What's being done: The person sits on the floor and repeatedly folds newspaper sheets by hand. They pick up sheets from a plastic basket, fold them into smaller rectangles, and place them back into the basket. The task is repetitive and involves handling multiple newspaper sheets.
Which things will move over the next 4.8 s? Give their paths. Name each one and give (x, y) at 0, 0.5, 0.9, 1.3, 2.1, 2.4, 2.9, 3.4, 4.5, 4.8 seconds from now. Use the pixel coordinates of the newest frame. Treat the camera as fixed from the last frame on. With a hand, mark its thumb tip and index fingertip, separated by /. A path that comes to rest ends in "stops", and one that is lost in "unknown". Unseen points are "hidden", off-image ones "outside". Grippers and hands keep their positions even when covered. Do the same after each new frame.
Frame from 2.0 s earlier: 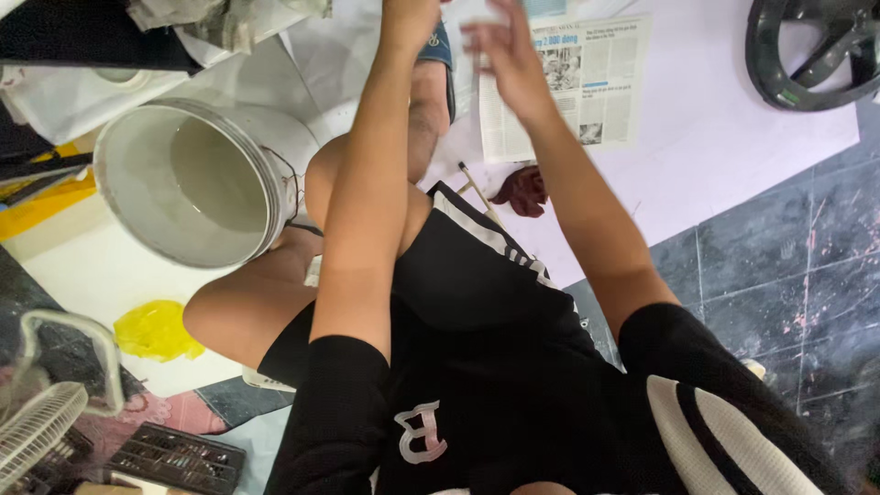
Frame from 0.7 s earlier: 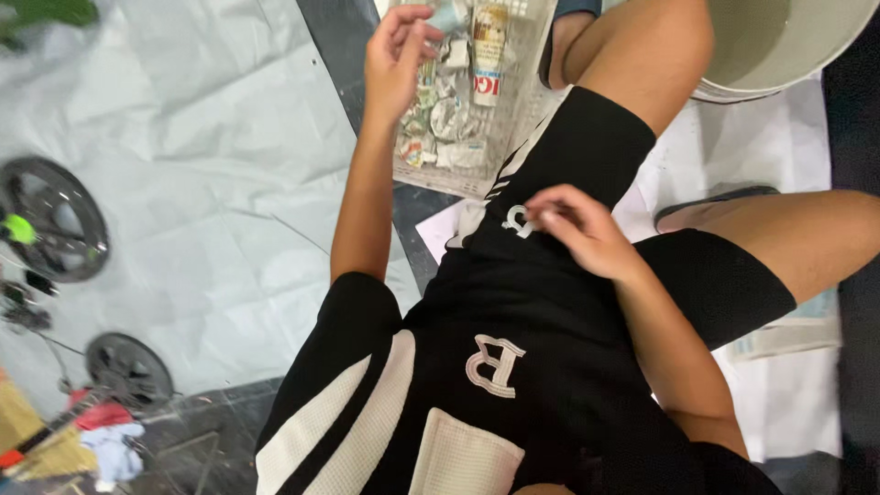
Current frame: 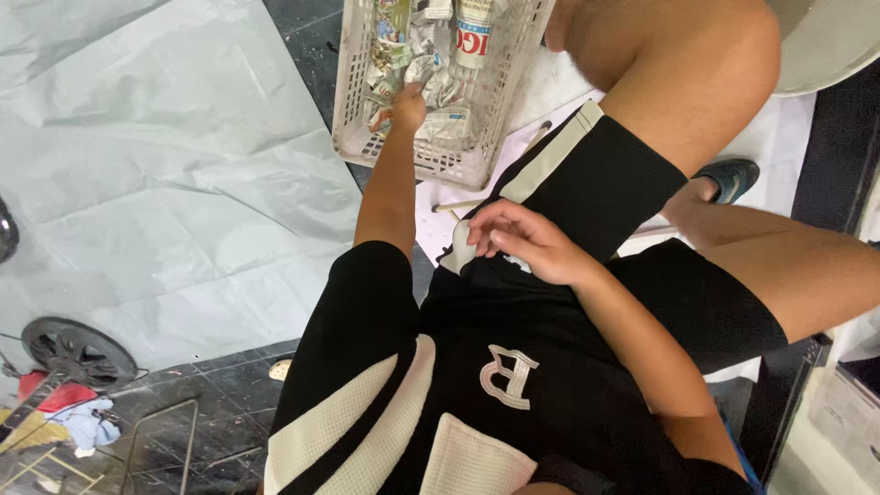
newspaper sheet with blue headline: (441, 83) (449, 90) (585, 125) (742, 259) (789, 212) (797, 215) (766, 206) (735, 170) (839, 181) (788, 186)
small white dish: hidden hidden hidden hidden hidden hidden hidden (832, 244) outside outside
left hand: (421, 85)/(423, 74) (431, 81)/(435, 79) (583, 110)/(590, 119) (862, 311)/(838, 302) (821, 268)/(831, 259) (814, 277)/outside (801, 227)/(844, 235) (829, 185)/outside outside outside
right hand: (495, 237)/(473, 228) (500, 235)/(477, 224) (651, 240)/(646, 201) (850, 300)/(831, 245) outside outside (861, 251)/(857, 224) (867, 245)/(837, 198) outside outside

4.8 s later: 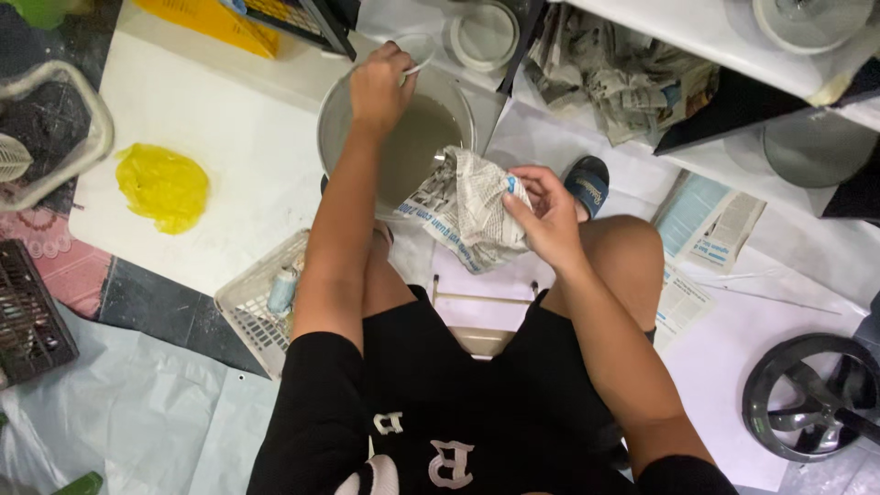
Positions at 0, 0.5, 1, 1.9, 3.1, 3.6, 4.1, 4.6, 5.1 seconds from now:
newspaper sheet with blue headline: (470, 209) (470, 211) (476, 220) (461, 244) (453, 228) (451, 210) (451, 230) (461, 244) (462, 250)
small white dish: (411, 55) (420, 14) (426, 47) hidden hidden hidden hidden hidden hidden
left hand: (414, 72)/(409, 70) (416, 56)/(427, 43) (456, 186)/(484, 146) (399, 228)/(404, 222) (397, 228)/(391, 212) (412, 243)/(411, 229) (403, 249)/(402, 235) (391, 239)/(398, 240) (380, 247)/(399, 240)
right hand: (506, 199)/(511, 173) (502, 203)/(507, 176) (513, 182)/(510, 162) (510, 218)/(509, 209) (506, 230)/(506, 227) (518, 215)/(516, 204) (515, 221)/(516, 213) (518, 205)/(515, 198) (546, 209)/(523, 209)

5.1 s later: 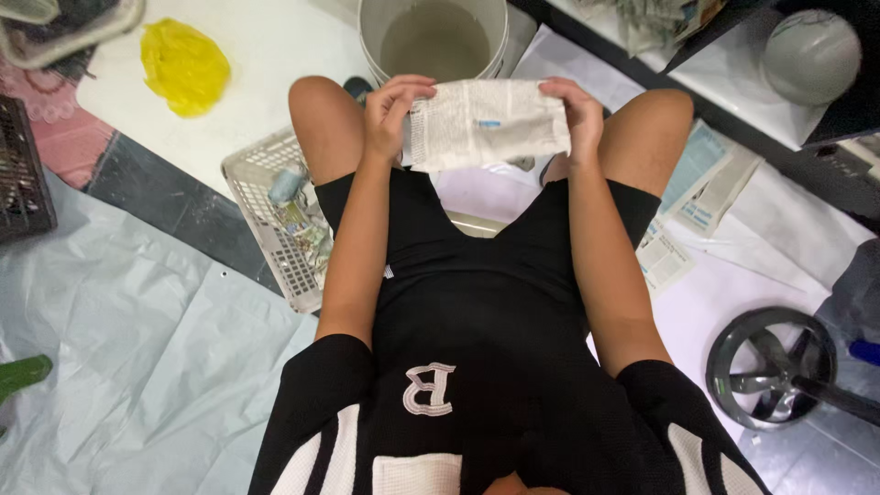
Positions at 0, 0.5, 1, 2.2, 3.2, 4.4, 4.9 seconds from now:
newspaper sheet with blue headline: (487, 124) (499, 89) (497, 93) (491, 103) (502, 133) (489, 150) (524, 135)
left hand: (411, 96)/(430, 95) (437, 91)/(435, 68) (436, 93)/(442, 78) (432, 98)/(434, 91) (473, 118)/(462, 66) (485, 116)/(479, 111) (457, 97)/(442, 95)
right hand: (573, 101)/(551, 97) (553, 84)/(557, 66) (531, 95)/(529, 86) (557, 92)/(552, 83) (529, 113)/(548, 72) (513, 116)/(512, 113) (595, 88)/(596, 87)

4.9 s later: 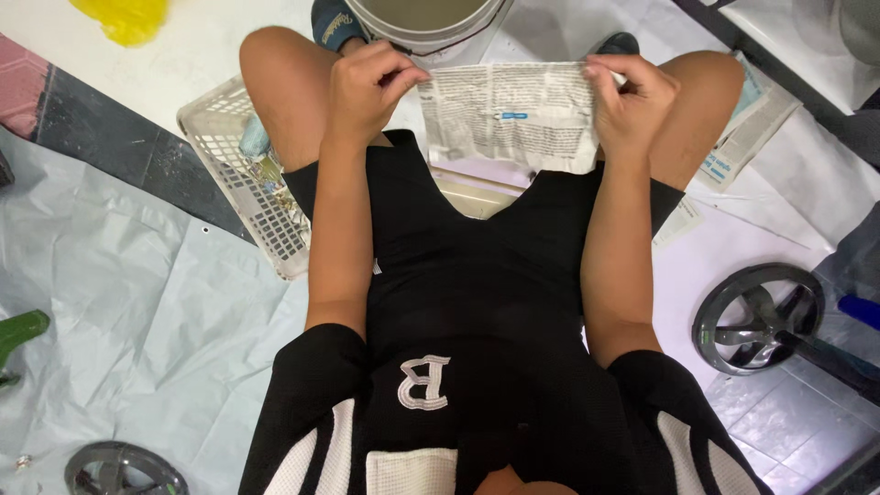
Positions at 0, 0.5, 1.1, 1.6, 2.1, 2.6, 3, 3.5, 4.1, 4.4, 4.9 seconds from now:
newspaper sheet with blue headline: (509, 117) (485, 145) (473, 64) (490, 66) (494, 95) (487, 106) (488, 109) (487, 122) (501, 88) (487, 65) (492, 90)
left hand: (428, 72)/(412, 68) (490, 122)/(479, 111) (438, 54)/(440, 41) (448, 77)/(452, 50) (445, 78)/(453, 62) (432, 87)/(447, 94) (467, 94)/(460, 79) (469, 90)/(468, 80) (474, 92)/(477, 80) (453, 70)/(458, 56) (444, 82)/(453, 82)
right hand: (595, 58)/(596, 57) (533, 88)/(533, 86) (506, 91)/(516, 50) (522, 65)/(524, 57) (523, 69)/(521, 58) (535, 70)/(522, 72) (501, 89)/(518, 72) (514, 70)/(512, 68) (548, 49)/(550, 39) (514, 72)/(519, 57) (522, 83)/(520, 72)

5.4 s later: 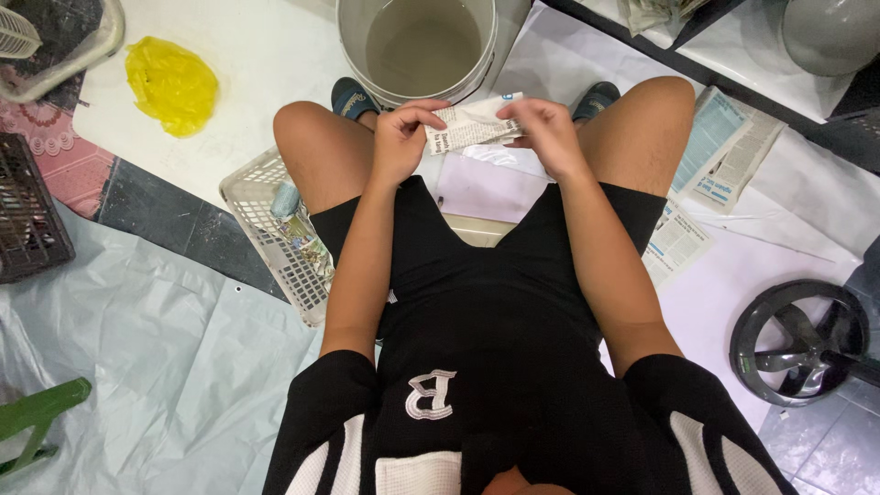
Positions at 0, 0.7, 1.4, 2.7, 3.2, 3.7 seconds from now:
newspaper sheet with blue headline: (474, 124) (480, 139) (497, 134) (485, 140) (481, 137) (479, 136)
left hand: (431, 124)/(444, 126) (476, 136)/(472, 129) (476, 137)/(481, 132) (457, 137)/(475, 133) (458, 125)/(465, 103) (475, 128)/(473, 124)
right hand: (521, 105)/(505, 115) (498, 111)/(499, 109) (521, 99)/(521, 96) (500, 124)/(493, 122) (493, 122)/(486, 114) (489, 125)/(486, 121)

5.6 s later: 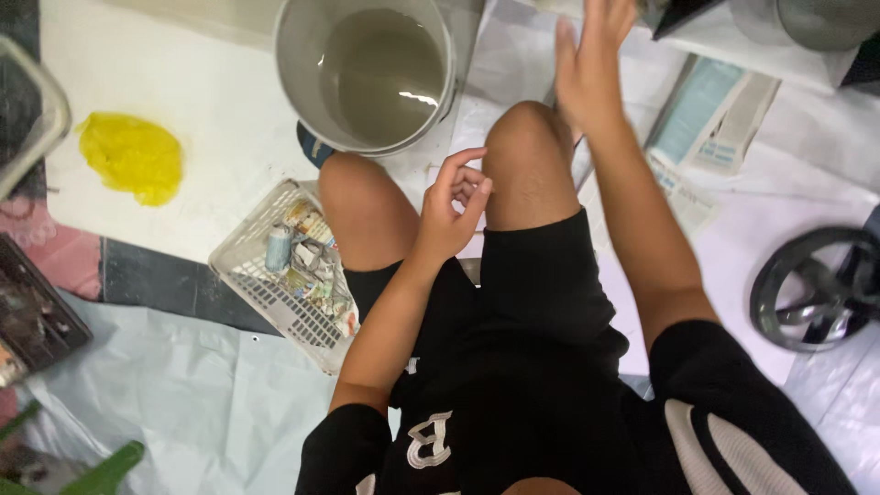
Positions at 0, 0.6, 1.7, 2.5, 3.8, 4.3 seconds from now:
narrow newspaper-wrapped bundle: hidden hidden (365, 288) (316, 269) (393, 233) (400, 221)
left hand: (487, 186)/(482, 151) (238, 293)/(247, 275) (369, 294)/(359, 278) (319, 284)/(311, 278) (391, 236)/(406, 226) (375, 221)/(396, 200)
right hand: (545, 48)/outside (280, 321)/(256, 302) (270, 364)/(263, 361) (269, 365)/(260, 361) (409, 213)/(412, 218) (425, 210)/(421, 219)

